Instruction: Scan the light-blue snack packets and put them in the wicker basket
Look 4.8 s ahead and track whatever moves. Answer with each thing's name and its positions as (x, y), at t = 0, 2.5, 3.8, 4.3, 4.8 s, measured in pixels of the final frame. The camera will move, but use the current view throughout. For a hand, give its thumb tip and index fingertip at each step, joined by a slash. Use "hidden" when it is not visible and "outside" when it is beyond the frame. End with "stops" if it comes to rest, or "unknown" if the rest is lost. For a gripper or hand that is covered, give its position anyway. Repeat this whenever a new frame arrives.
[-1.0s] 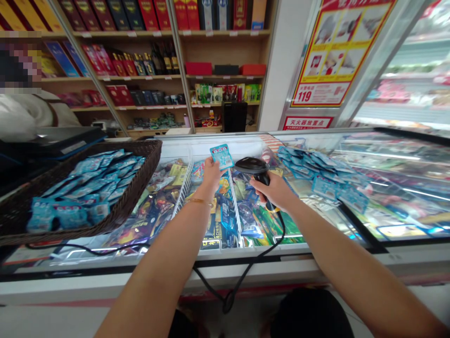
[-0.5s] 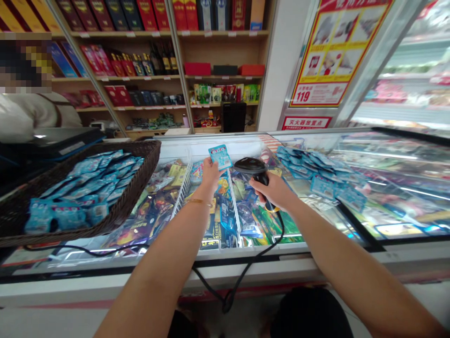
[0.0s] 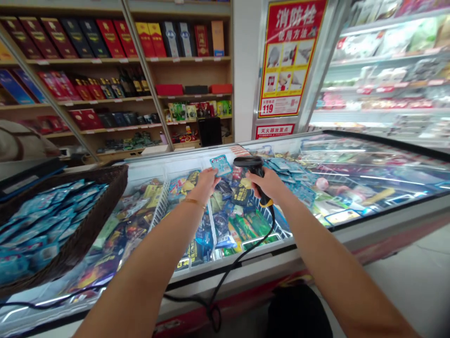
black handheld barcode scanner: (254, 170) (219, 187) (221, 183) (217, 185) (217, 185)
light-blue snack packet: hidden (102, 173) hidden (186, 177) (185, 176)
left hand: (218, 171)/(215, 169) (95, 174)/(100, 174) unknown
right hand: (245, 175)/(252, 178) (210, 197)/(218, 196) (212, 193)/(220, 192) (210, 196)/(217, 195) (210, 196)/(217, 196)

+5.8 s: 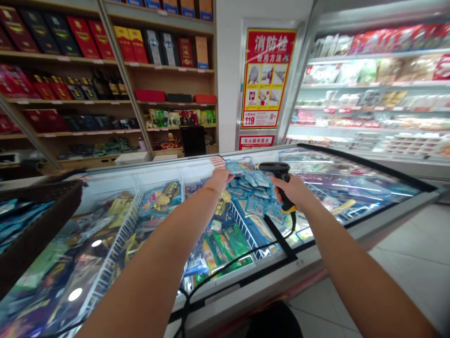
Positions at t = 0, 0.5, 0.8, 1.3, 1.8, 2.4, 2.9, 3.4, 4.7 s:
black handheld barcode scanner: (280, 175) (267, 179) (231, 181) (190, 196) (191, 202) (192, 202) (194, 197) (190, 201) (180, 207)
light-blue snack packet: hidden hidden hidden hidden hidden (29, 190) (132, 192) hidden (143, 189)
left hand: (233, 171)/(227, 169) (227, 176)/(222, 174) (177, 179)/(173, 178) (37, 211)/(35, 207) (16, 235)/(9, 235) (5, 200)/outside (125, 188)/(129, 196) unknown
right hand: (267, 179)/(276, 183) (256, 183)/(265, 187) (217, 186)/(228, 189) (178, 207)/(189, 204) (177, 211)/(189, 209) (178, 210)/(190, 209) (181, 206)/(192, 205) (177, 211)/(188, 209) (170, 222)/(181, 217)

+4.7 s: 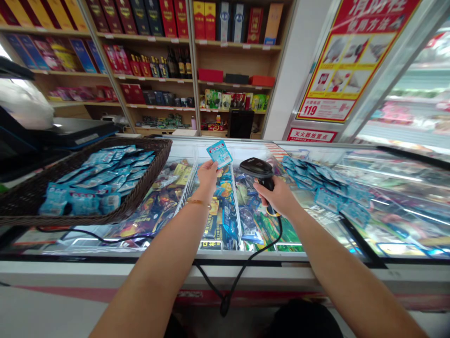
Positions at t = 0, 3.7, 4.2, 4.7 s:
light-blue snack packet: hidden (145, 137) (192, 135) (215, 152)
left hand: (220, 162)/(217, 161) (139, 142)/(139, 149) (194, 143)/(191, 138) (218, 159)/(215, 159)
right hand: (253, 185)/(259, 184) (254, 176)/(261, 179) (256, 175)/(263, 178) (253, 178)/(259, 179)

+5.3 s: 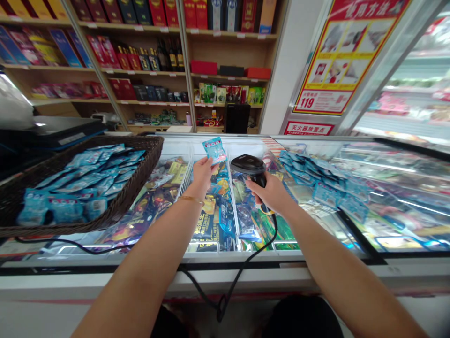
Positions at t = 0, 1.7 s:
black handheld barcode scanner: (255, 171) (378, 172)
left hand: (216, 154)/(212, 158) (306, 159)/(302, 156)
right hand: (247, 182)/(252, 182) (355, 174)/(364, 178)

